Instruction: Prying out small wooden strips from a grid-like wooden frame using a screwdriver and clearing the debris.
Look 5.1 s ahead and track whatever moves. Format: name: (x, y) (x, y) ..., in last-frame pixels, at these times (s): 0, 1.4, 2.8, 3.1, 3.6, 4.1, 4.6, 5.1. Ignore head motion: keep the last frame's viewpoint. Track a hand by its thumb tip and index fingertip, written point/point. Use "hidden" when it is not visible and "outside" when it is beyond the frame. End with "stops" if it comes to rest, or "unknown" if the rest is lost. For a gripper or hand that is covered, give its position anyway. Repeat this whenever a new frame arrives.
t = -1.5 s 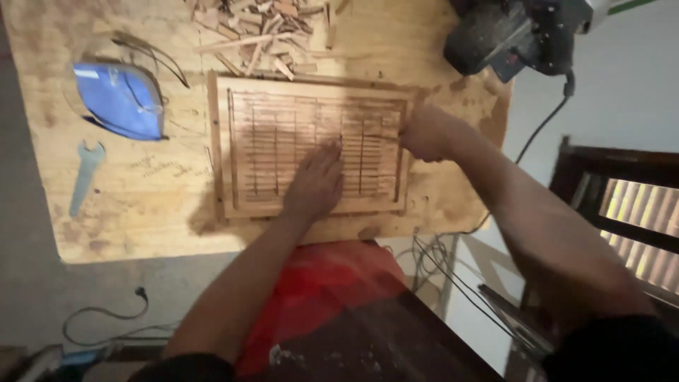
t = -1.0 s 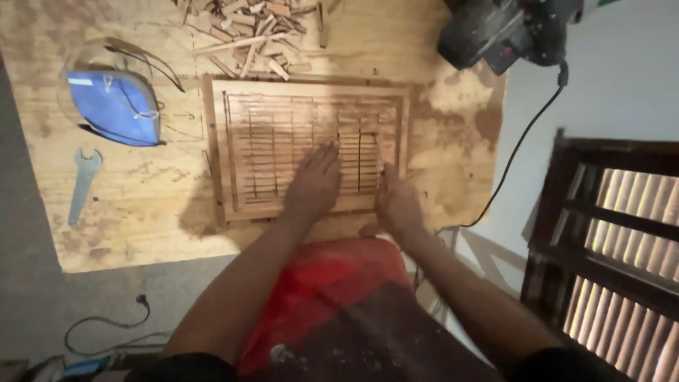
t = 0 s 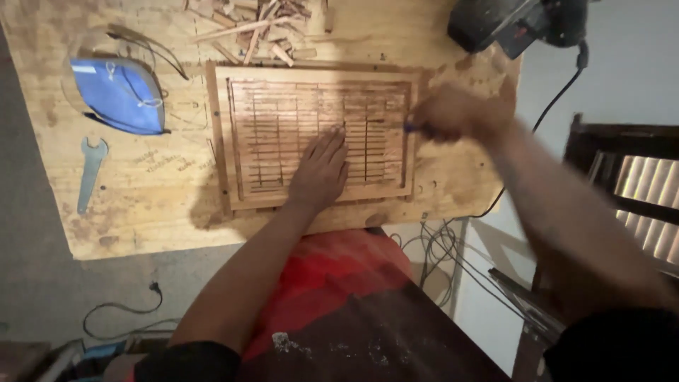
blue-handled screwdriver: (406, 126) (401, 141) (370, 157) (366, 185) (383, 142) (367, 160) (393, 150) (382, 154)
left hand: (347, 163)/(346, 146) (347, 165)/(344, 148) (347, 163)/(340, 144) (344, 170)/(338, 143) (352, 165)/(352, 139) (345, 159)/(344, 141) (364, 124)/(360, 122) (358, 126)/(352, 119)
right hand: (407, 126)/(410, 131) (397, 147)/(406, 137) (367, 162)/(372, 162) (366, 179)/(368, 166) (376, 151)/(373, 149) (365, 169)/(366, 150) (391, 155)/(388, 144) (382, 172)/(384, 154)

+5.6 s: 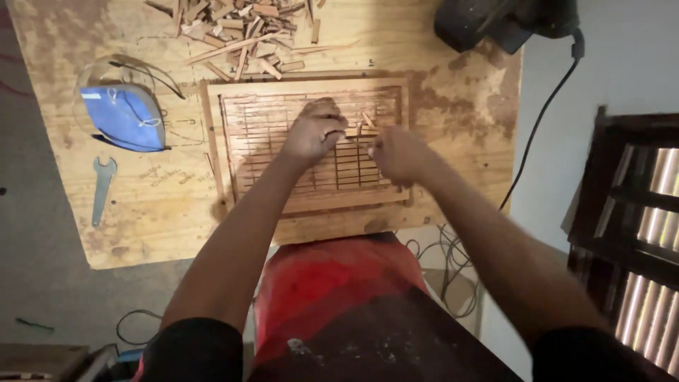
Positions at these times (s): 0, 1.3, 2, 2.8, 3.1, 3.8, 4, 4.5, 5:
blue-handled screwdriver: (373, 149) (362, 118) (416, 99) (383, 51) (452, 148) (393, 169) (391, 154) (375, 183) (392, 185)
bunch of small wooden strips: (366, 123) (352, 115) (390, 114) (359, 50) hidden hidden hidden hidden hidden
left hand: (349, 135)/(348, 127) (354, 129)/(352, 123) (368, 150)/(367, 144) (389, 182)/(386, 181) (306, 128)/(306, 138) (357, 166)/(358, 140) (367, 178)/(354, 140) (347, 154)/(347, 132) (379, 129)/(378, 137)
right hand: (372, 159)/(378, 173) (351, 127)/(351, 121) (402, 117)/(406, 113) (364, 45)/(360, 37) (435, 165)/(434, 151) (393, 180)/(392, 163) (386, 165)/(385, 158) (368, 187)/(376, 171) (390, 193)/(395, 178)

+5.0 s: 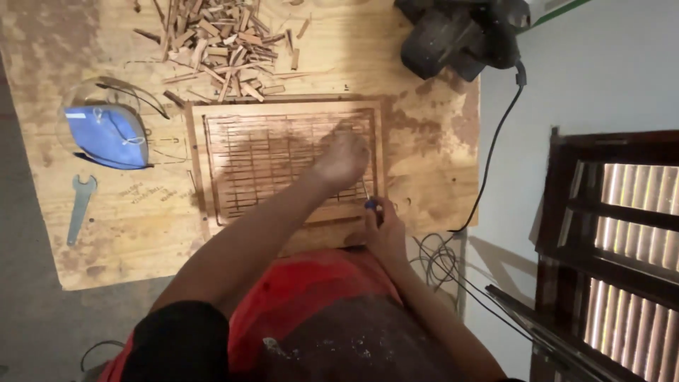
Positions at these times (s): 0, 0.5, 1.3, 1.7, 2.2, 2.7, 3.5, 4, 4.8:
blue-handled screwdriver: (370, 202) (351, 187) (338, 193) (354, 189) (341, 162) (339, 207) (341, 200) (341, 170) (349, 203)
left hand: (356, 150)/(356, 157) (274, 53)/(285, 52) (318, 155)/(326, 148) (324, 152)/(325, 148) (326, 152)/(328, 150) (329, 159)/(326, 156) (329, 163)/(327, 156) (332, 163)/(332, 155) (323, 159)/(321, 156)
right hand: (368, 209)/(373, 195) (359, 204)/(350, 188) (337, 209)/(344, 186) (352, 201)/(353, 185) (342, 172)/(350, 178) (338, 211)/(342, 194) (341, 219)/(340, 196) (346, 187)/(348, 190) (347, 205)/(348, 194)

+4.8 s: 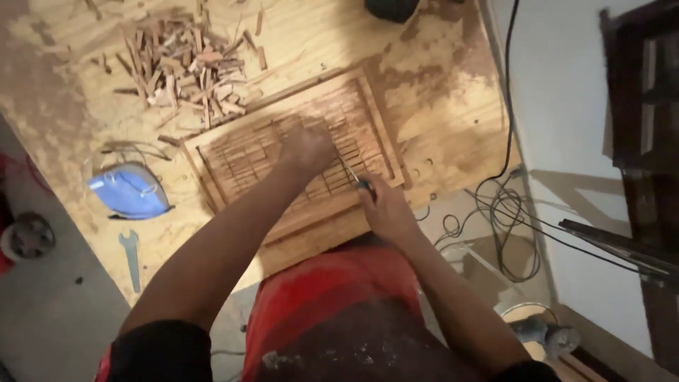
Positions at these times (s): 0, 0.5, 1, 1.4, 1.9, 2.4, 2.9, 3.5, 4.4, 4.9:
blue-handled screwdriver: (360, 181) (371, 151) (367, 164) (368, 151) (385, 175) (367, 149) (373, 176) (366, 180) (352, 185) (345, 188)
left hand: (326, 143)/(323, 141) (346, 141)/(331, 152) (227, 88)/(204, 92) (335, 136)/(331, 127) (351, 132)/(346, 137) (186, 94)/(191, 66) (318, 162)/(329, 150) (350, 141)/(347, 138) (290, 145)/(294, 128) (312, 161)/(314, 145)
right hand: (357, 185)/(358, 173) (374, 181)/(376, 160) (365, 191)/(367, 173) (366, 162)/(371, 146) (390, 187)/(385, 166) (372, 149)/(378, 162) (371, 182)/(375, 177) (370, 187)/(366, 177) (334, 161)/(339, 155) (344, 190)/(350, 173)

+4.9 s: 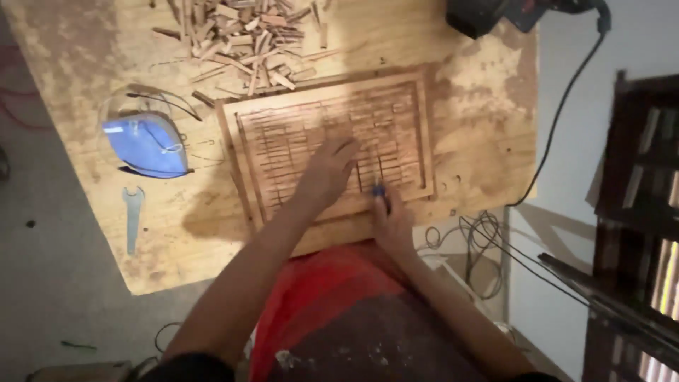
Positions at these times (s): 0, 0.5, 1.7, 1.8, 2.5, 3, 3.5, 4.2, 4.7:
blue-handled screwdriver: (379, 191) (395, 186) (376, 200) (378, 200) (415, 170) (411, 162) (396, 186) (396, 201) (379, 189)
left hand: (355, 158)/(361, 142) (328, 137)/(329, 136) (362, 163)/(366, 160) (366, 157)/(365, 157) (199, 64)/(208, 54) (298, 135)/(315, 127) (370, 163)/(385, 149) (250, 57)/(262, 48) (345, 147)/(354, 141)
right hand: (380, 193)/(385, 176) (392, 204)/(392, 186) (380, 206)/(377, 192) (381, 205)/(378, 191) (425, 168)/(412, 171) (418, 163)/(411, 168) (393, 196)/(396, 178) (398, 218)/(393, 191) (374, 210)/(382, 196)

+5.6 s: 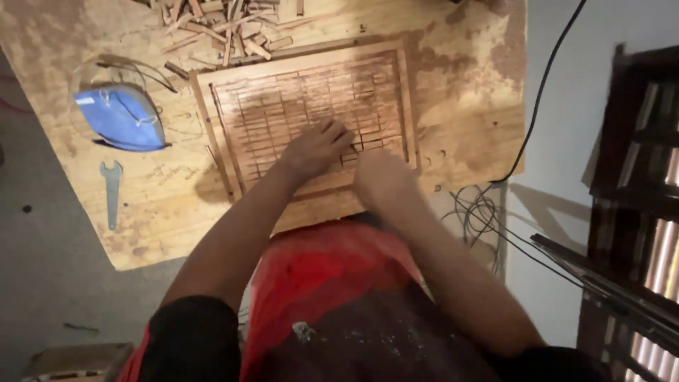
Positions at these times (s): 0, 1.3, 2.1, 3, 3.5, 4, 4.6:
blue-handled screwdriver: hidden (403, 154) (396, 154) (386, 175) (386, 188) (372, 174) (359, 170)
left hand: (343, 150)/(354, 138) (339, 155)/(339, 153) unknown
right hand: (363, 180)/(366, 175) (415, 165)/(418, 160) (417, 157)/(419, 165) (383, 185)/(384, 169) (383, 203)/(389, 178) (369, 185)/(373, 179) (361, 192)/(362, 178)

